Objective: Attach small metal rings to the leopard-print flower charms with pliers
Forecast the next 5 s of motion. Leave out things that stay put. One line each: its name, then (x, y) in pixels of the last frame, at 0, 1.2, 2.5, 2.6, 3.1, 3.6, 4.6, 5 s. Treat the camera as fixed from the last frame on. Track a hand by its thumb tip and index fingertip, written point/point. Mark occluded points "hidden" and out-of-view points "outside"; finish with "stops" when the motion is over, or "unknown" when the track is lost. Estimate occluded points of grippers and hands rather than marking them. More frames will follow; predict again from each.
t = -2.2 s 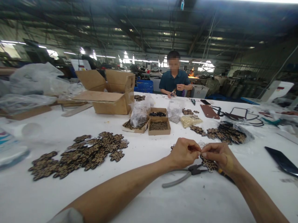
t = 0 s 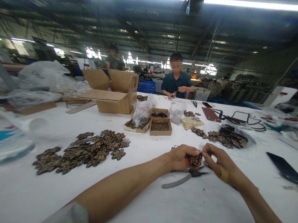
yellow-and-black pliers: (230, 179) (230, 179) (230, 179) (230, 179) (230, 179) (223, 177) (207, 158) (206, 156)
leopard-print flower charm: (194, 159) (185, 157) (190, 159) (190, 159) (189, 159) (185, 148) (189, 159) (190, 158)
small metal ring: (201, 153) (191, 152) (197, 155) (197, 155) (196, 155) (191, 145) (197, 157) (198, 154)
left hand: (200, 155)/(200, 156) (190, 154)/(188, 153) (197, 156)/(194, 156) (197, 157)/(194, 156) (196, 156)/(193, 155) (191, 145)/(188, 145) (197, 157)/(194, 155) (197, 154)/(195, 153)
right hand: (204, 155)/(207, 159) (207, 154)/(207, 155) (200, 154)/(203, 158) (200, 154)/(202, 158) (211, 155)/(215, 155) (218, 168)/(223, 169) (199, 157)/(204, 155) (200, 153)/(206, 152)

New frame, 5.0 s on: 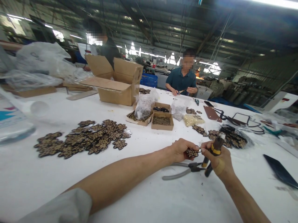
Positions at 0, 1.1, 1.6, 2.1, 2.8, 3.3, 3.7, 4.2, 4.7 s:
yellow-and-black pliers: (215, 151) (207, 144) (217, 145) (216, 147) (214, 148) (218, 145) (214, 143) (210, 144) (210, 142)
leopard-print flower charm: (192, 152) (181, 134) (190, 149) (189, 151) (188, 152) (187, 146) (185, 137) (186, 132) (187, 134)
small metal ring: (200, 150) (188, 130) (199, 147) (199, 150) (198, 152) (195, 144) (191, 133) (194, 132) (195, 133)
left hand: (199, 150)/(196, 149) (188, 130)/(185, 131) (196, 146)/(195, 147) (198, 150)/(195, 149) (197, 152)/(195, 151) (195, 144)/(192, 143) (192, 133)/(190, 133) (194, 132)/(194, 133) (194, 134)/(194, 135)
right hand: (202, 149)/(208, 148) (200, 146)/(199, 146) (202, 148)/(202, 145) (202, 152)/(203, 149) (201, 153)/(202, 152) (206, 146)/(203, 144) (204, 147)/(204, 139) (205, 151)/(205, 135) (209, 152)/(205, 134)

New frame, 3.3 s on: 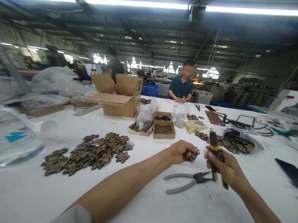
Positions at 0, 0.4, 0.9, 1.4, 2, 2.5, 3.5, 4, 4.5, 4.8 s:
yellow-and-black pliers: (216, 154) (212, 153) (208, 153) (208, 152) (209, 152) (211, 152) (210, 153) (212, 154) stops
leopard-print flower charm: (190, 154) (187, 145) (187, 140) (188, 142) (188, 143) (189, 143) (188, 144) (189, 145) stops
small metal ring: (198, 152) (193, 141) (196, 140) (197, 140) (198, 141) (199, 141) (198, 142) (199, 143) stops
left hand: (197, 152)/(195, 152) (193, 141)/(192, 141) (195, 139)/(195, 141) (195, 142)/(196, 143) (197, 143)/(197, 144) (198, 143)/(198, 145) (197, 144)/(197, 146) (197, 145)/(198, 146) (198, 146)/(199, 147) (199, 147)/(200, 148)
right hand: (209, 154)/(207, 151) (207, 155)/(208, 146) (209, 158)/(208, 142) (215, 160)/(208, 141) (217, 160)/(209, 141) (217, 159)/(210, 142) (218, 160)/(209, 143) (219, 159)/(211, 147) (219, 160)/(212, 149) (218, 159)/(213, 150)

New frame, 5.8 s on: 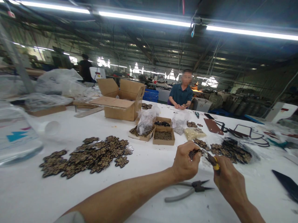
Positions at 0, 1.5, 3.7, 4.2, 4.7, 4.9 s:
yellow-and-black pliers: (214, 164) (230, 158) hidden hidden (237, 174) (240, 175)
leopard-print flower charm: (193, 154) (198, 158) (98, 154) hidden hidden hidden
left hand: (201, 154)/(201, 156) (205, 159)/(207, 157) (98, 157)/(104, 149) (103, 169)/(97, 155) (169, 161)/(164, 156) (189, 164)/(179, 156)
right hand: (219, 168)/(214, 160) (223, 158)/(223, 153) unknown

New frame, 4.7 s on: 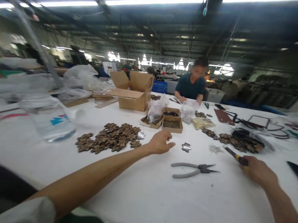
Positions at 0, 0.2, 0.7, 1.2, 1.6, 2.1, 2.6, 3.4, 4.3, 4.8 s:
grey-handled round-nose pliers: (197, 170) (197, 170) (197, 170) (197, 170) (197, 170) (197, 170) (197, 170) (198, 170) (196, 146) (198, 146)
yellow-and-black pliers: (241, 160) (247, 159) (240, 166) (228, 151) stops
leopard-print flower charm: (186, 147) (186, 147) (184, 141) (182, 139) (187, 136) (186, 139) hidden hidden hidden hidden
left hand: (175, 144)/(170, 140) (193, 148)/(185, 141) (189, 145)/(187, 140) (188, 143)/(187, 139) (190, 140)/(188, 137) (189, 142)/(190, 140) (196, 146)/(197, 147) (191, 143)/(191, 145) (187, 142)/(186, 144) (193, 145)/(191, 147)
right hand: (243, 165)/(242, 161) (247, 166)/(246, 162) (250, 172)/(250, 175) (231, 138)/(231, 139) (224, 147)/(224, 146) (225, 151)/(226, 151) (197, 145)/(199, 149) (199, 171)/(196, 158) (207, 139)/(211, 132) (191, 142)/(188, 141)

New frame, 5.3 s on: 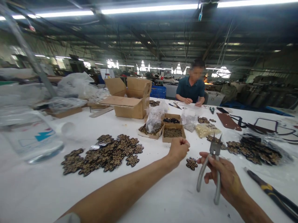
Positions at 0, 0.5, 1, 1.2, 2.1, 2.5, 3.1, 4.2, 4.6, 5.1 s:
grey-handled round-nose pliers: (213, 158) (199, 170) (199, 172) (199, 171) (199, 172) (199, 171) (199, 173) (217, 162) stops
leopard-print flower charm: (191, 164) (191, 164) (191, 164) (191, 164) (191, 164) (191, 164) (191, 164) (192, 158) stops
small metal ring: hidden (186, 144) (188, 142) (192, 142) (193, 144) (195, 144) (195, 147) hidden hidden hidden
left hand: (189, 146)/(189, 146) (187, 143)/(186, 144) (189, 142)/(188, 143) (192, 143)/(192, 144) (194, 144)/(193, 144) (196, 143)/(195, 142) (197, 144)/(194, 143) (213, 189)/(208, 162) (213, 187)/(206, 164) (214, 189)/(206, 163)
right hand: (210, 157)/(202, 155) (203, 184)/(192, 165) (208, 193)/(193, 168) (207, 193)/(192, 167) (205, 195)/(191, 169) (206, 196)/(191, 168) (204, 196)/(191, 170) (207, 155)/(210, 157) (205, 156)/(210, 157) (204, 156)/(210, 158)

